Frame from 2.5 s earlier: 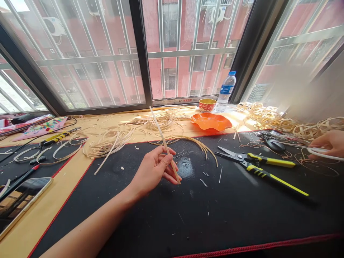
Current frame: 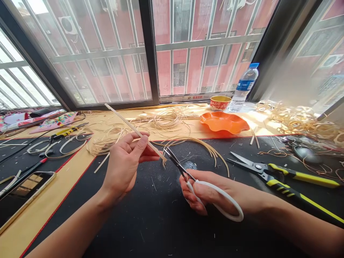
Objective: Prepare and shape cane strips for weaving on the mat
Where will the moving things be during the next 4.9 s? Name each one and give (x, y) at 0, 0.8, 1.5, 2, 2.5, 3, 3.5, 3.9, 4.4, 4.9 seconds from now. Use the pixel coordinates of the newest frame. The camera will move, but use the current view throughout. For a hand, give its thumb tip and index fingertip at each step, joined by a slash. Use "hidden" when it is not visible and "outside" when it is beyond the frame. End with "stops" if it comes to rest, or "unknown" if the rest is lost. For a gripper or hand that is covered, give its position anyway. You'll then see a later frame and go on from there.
left hand: (151, 135)/(150, 136) (152, 135)/(150, 137) (151, 137)/(149, 137) (152, 137)/(150, 137) (151, 136)/(149, 135) (152, 136)/(150, 137) (153, 137)/(150, 137) (155, 137)/(151, 138) (156, 138)/(152, 138) (157, 139)/(153, 139)
right hand: (192, 189)/(188, 198) (190, 192)/(190, 201) (190, 191)/(193, 201) (186, 193)/(192, 199) (182, 197)/(193, 199) stops

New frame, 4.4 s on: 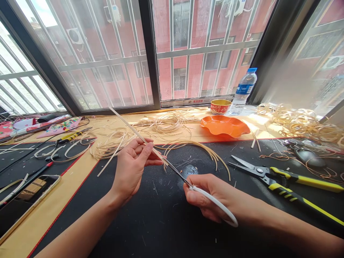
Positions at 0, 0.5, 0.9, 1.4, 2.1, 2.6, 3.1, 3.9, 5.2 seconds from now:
white-handled scissors: (196, 189) (196, 190) (196, 190) (196, 190) (195, 190) (201, 181) (271, 169) (277, 166) (277, 166)
flat cane strip: (140, 137) (142, 138) (142, 138) (143, 139) (145, 142) (138, 138) (157, 143) (170, 155) (172, 157)
left hand: (157, 143)/(153, 143) (158, 143)/(154, 143) (159, 144)/(155, 144) (160, 146)/(157, 145) (161, 147)/(160, 154) (153, 142)/(154, 146) (170, 154)/(171, 156) (181, 166)/(183, 168) (185, 169)/(186, 175)
right hand: (183, 200)/(194, 201) (182, 199)/(193, 203) (182, 200)/(193, 202) (181, 201)/(193, 202) (180, 199)/(192, 203) (195, 198)/(194, 183) (271, 160)/(277, 159) (182, 199)/(184, 192) (189, 187)/(188, 192)

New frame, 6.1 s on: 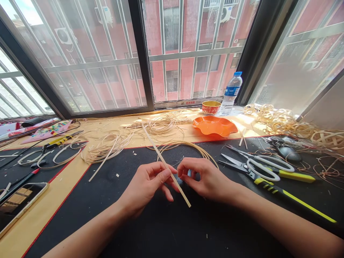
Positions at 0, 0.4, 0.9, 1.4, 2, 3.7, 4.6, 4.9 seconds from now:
flat cane strip: (164, 163) (168, 169) (174, 173) (179, 180) (184, 189) (175, 150) (160, 148) (156, 146)
left hand: (179, 170)/(178, 177) (181, 173)/(179, 181) (186, 183)/(190, 179) (188, 199)/(184, 155) outside/(182, 160) (160, 173)/(168, 162) (153, 168)/(160, 157) (148, 164)/(155, 152)
right hand: (184, 177)/(180, 180) (185, 178)/(180, 182) (187, 173)/(182, 175) (189, 167)/(186, 169) (199, 148)/(197, 149) unknown

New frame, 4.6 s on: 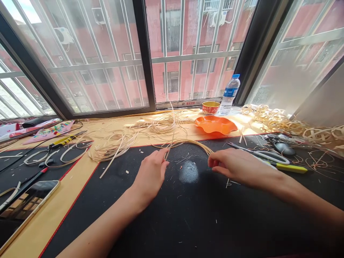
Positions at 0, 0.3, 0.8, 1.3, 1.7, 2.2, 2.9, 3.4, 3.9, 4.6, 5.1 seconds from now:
flat cane strip: (171, 143) (166, 142) (188, 110) (177, 128) (179, 121) (178, 130) (189, 135) (190, 183) (192, 172) (196, 175) (198, 176)
flat cane strip: hidden hidden hidden hidden (195, 144) (198, 143) (210, 148) (205, 182) (202, 181) (205, 183) (207, 182)
left hand: (165, 162)/(170, 152) (160, 158)/(165, 148) (168, 154)/(171, 147) (173, 158)/(174, 157) (176, 158)/(176, 158) (177, 161)/(178, 161) (184, 171)/(182, 166) (186, 202)/(180, 196) (191, 186)/(193, 187) (191, 192)/(197, 195) (191, 194)/(198, 193)
right hand: (214, 169)/(212, 171) (180, 167)/(182, 169) (186, 172)/(185, 173) (189, 143)/(191, 143) (189, 143)/(190, 143) (193, 141)/(193, 141) (197, 145)/(196, 144) (208, 185)/(205, 183) (206, 184)/(205, 184) (208, 185)/(203, 185) (210, 186)/(208, 184)

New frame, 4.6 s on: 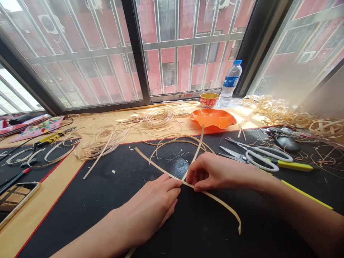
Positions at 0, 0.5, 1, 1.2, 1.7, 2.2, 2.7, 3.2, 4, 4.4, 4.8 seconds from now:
flat cane strip: (183, 178) (185, 180) (185, 181) (183, 184) (183, 187) (183, 189) (183, 188) stops
left hand: (176, 199)/(184, 201) (176, 202)/(185, 199) (178, 207)/(190, 209) (177, 205)/(189, 204) (181, 210)/(185, 215) (182, 212)/(189, 211) (179, 220)/(185, 212) (174, 210)/(185, 210) (171, 209)/(185, 208) (176, 208)/(188, 205) (160, 154)/(165, 153)
right hand: (196, 190)/(192, 189) (198, 191)/(197, 188) (191, 183)/(188, 185) (190, 186)/(183, 189) (189, 186)/(187, 192) (193, 189)/(184, 189) (194, 186)/(187, 185) (195, 185)/(188, 184) (193, 185)/(189, 191) (192, 184)/(195, 194) (198, 185)/(196, 195)

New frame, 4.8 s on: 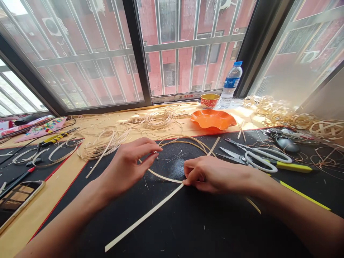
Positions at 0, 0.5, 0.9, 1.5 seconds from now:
flat cane strip: (178, 139) (178, 139) (173, 140) (132, 156)
left hand: (159, 155)/(165, 153) (164, 140)/(167, 143) (168, 139)/(168, 141) (136, 151)/(129, 156)

